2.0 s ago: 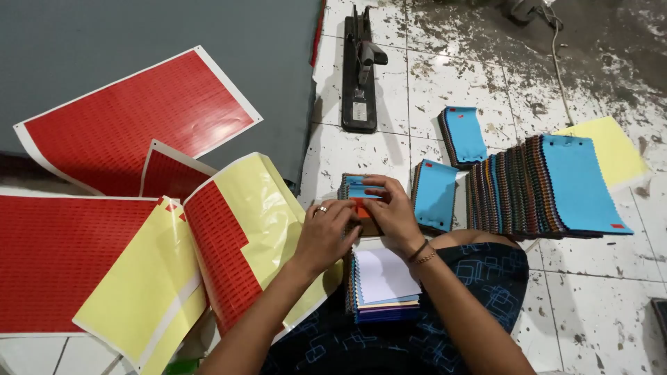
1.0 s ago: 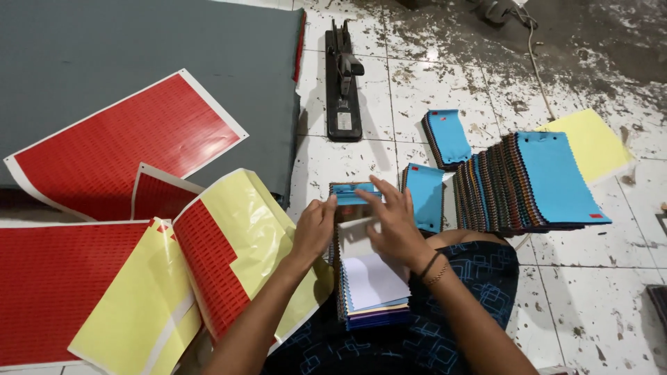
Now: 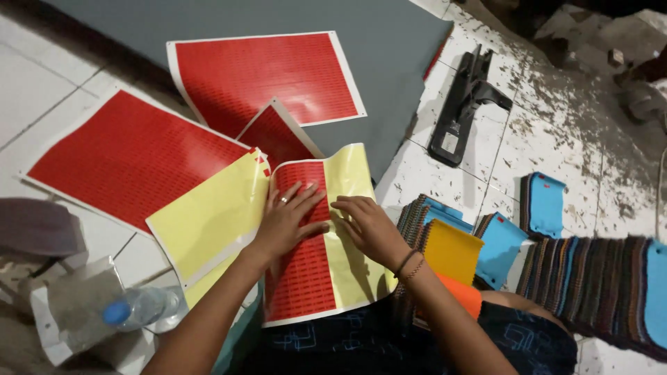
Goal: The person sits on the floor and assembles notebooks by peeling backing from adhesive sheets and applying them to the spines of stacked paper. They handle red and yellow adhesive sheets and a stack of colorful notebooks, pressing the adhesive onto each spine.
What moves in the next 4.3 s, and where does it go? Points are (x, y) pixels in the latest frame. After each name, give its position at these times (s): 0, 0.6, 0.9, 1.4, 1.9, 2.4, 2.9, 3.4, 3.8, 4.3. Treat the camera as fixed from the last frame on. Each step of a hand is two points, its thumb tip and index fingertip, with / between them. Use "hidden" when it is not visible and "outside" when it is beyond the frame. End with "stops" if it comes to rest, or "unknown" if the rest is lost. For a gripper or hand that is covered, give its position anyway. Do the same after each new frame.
left hand: (329, 226)/(327, 191) (327, 229)/(324, 199) (322, 223)/(322, 190) (321, 222)/(320, 199) (317, 231)/(317, 203) (320, 230)/(313, 209) (317, 224)/(313, 206) (313, 227)/(312, 212) (312, 224)/(310, 213) (314, 227)/(313, 204)
right hand: (340, 222)/(331, 206) (325, 225)/(322, 216) (332, 220)/(329, 211) (329, 220)/(321, 201) (323, 224)/(313, 196) (321, 228)/(307, 207) (318, 216)/(300, 194) (314, 216)/(288, 199) (311, 216)/(281, 202) (326, 210)/(302, 172)

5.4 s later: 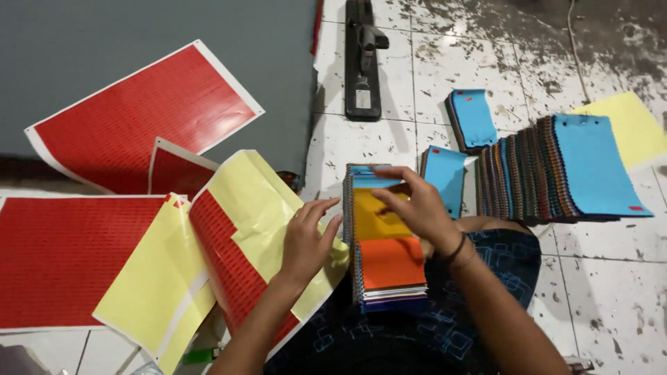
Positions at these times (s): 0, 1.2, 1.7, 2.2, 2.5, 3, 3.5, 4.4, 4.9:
left hand: (340, 216)/(338, 198) (356, 194)/(356, 186) (363, 196)/(362, 194) (366, 218)/(359, 215) (361, 214)/(362, 207) (361, 219)/(356, 211) (361, 203)/(361, 198) (359, 216)/(355, 200) (354, 200)/(353, 185)
right hand: (373, 193)/(377, 170) (360, 194)/(369, 199) (377, 193)/(373, 202) (372, 196)/(370, 175) (369, 191)/(366, 173) (363, 198)/(361, 178) (369, 197)/(373, 179) (365, 191)/(368, 166) (366, 189)/(364, 164)

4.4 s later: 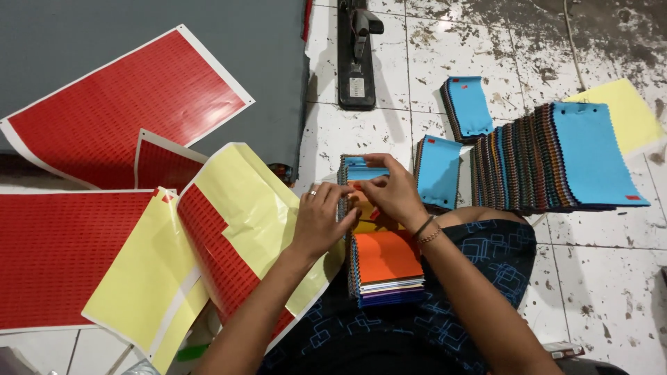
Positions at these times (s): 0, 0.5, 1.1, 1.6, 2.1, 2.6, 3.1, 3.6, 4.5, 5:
half-peeled red sticker sheet with yellow backing: (253, 236) (253, 236) (253, 236) (253, 236) (253, 236) (253, 236) (253, 236) (253, 247) (236, 277) (243, 272)
left hand: (356, 209)/(352, 193) (351, 193)/(349, 177) (360, 219)/(355, 212) (357, 210)/(354, 197) (357, 204)/(350, 192) (364, 190)/(358, 188) (364, 192)/(357, 192) (326, 274)/(326, 266) (172, 257)/(185, 246) (181, 250)/(202, 232)
right hand: (363, 184)/(365, 157) (363, 182)/(362, 156) (372, 184)/(379, 157) (363, 184)/(363, 157) (361, 185)/(351, 160) (374, 182)/(369, 157) (411, 165)/(401, 142) (375, 194)/(366, 182) (214, 267)/(207, 245) (222, 268)/(222, 241)

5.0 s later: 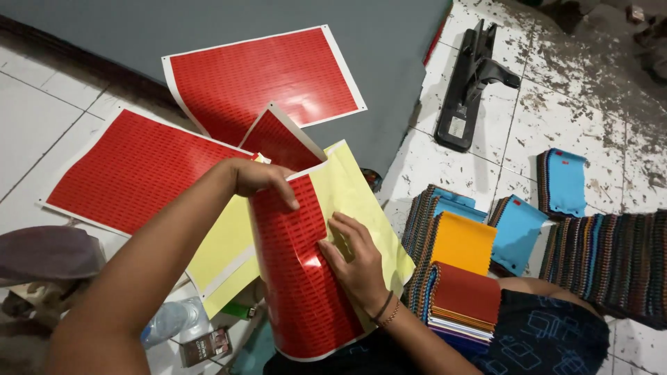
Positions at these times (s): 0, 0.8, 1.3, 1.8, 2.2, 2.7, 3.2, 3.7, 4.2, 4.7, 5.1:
half-peeled red sticker sheet with yellow backing: (323, 253) (320, 252) (318, 252) (323, 255) (323, 251) (323, 249) (322, 252) (319, 242) (338, 229) stops
small red sticker: hidden hidden hidden hidden hidden hidden hidden hidden (408, 227) (390, 202) (448, 193)
left hand: (299, 213)/(313, 204) (300, 205)/(295, 209) (302, 205)/(308, 201) (304, 211)/(311, 207) (304, 207)/(311, 200) (318, 211)/(321, 211) (327, 206)/(324, 203) (327, 189)/(323, 178) (416, 221)/(409, 222) (391, 211)/(389, 207) (447, 216)/(447, 190)
right hand: (323, 242)/(332, 219) (326, 246)/(332, 238) (325, 231)/(338, 215) (342, 227)/(359, 202) (332, 226)/(353, 197) (324, 220)/(346, 188) (328, 218)/(354, 187) (361, 222)/(398, 191) (415, 231)/(453, 189) (440, 234)/(460, 204) (483, 214)/(462, 222)

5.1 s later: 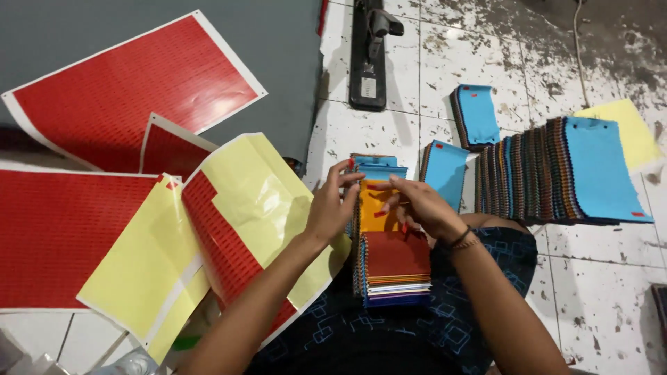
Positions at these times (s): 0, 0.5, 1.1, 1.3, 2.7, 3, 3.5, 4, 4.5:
left hand: (356, 187)/(350, 161) (363, 176)/(352, 161) (367, 187)/(357, 160) (364, 183)/(360, 158) (366, 205)/(361, 168) (362, 203)/(362, 171) (368, 195)/(365, 161) (364, 217)/(377, 191) (366, 199)/(354, 160)
right hand: (390, 175)/(378, 187) (390, 176)/(379, 186) (383, 177)/(375, 188) (390, 177)/(379, 188) (374, 187)/(381, 177) (370, 189)/(377, 181) (378, 193)/(386, 178) (377, 183)/(388, 163) (370, 183)/(381, 167)

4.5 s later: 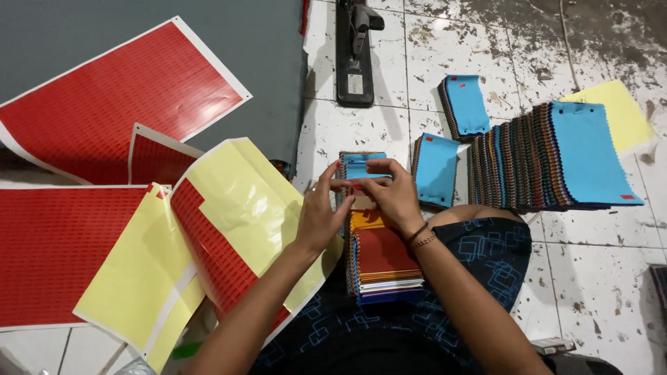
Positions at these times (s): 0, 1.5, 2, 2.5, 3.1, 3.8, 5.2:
left hand: (354, 198)/(339, 159) (358, 216)/(365, 182) (356, 201)/(335, 162) (358, 202)/(339, 163) (358, 200)/(345, 162) (358, 186)/(349, 156) (367, 275)/(365, 240)
right hand: (356, 181)/(367, 164) (384, 168)/(399, 143) (360, 181)/(369, 158) (365, 186)/(371, 159) (365, 188)/(370, 159) (385, 186)/(386, 159) (377, 225)/(369, 209)

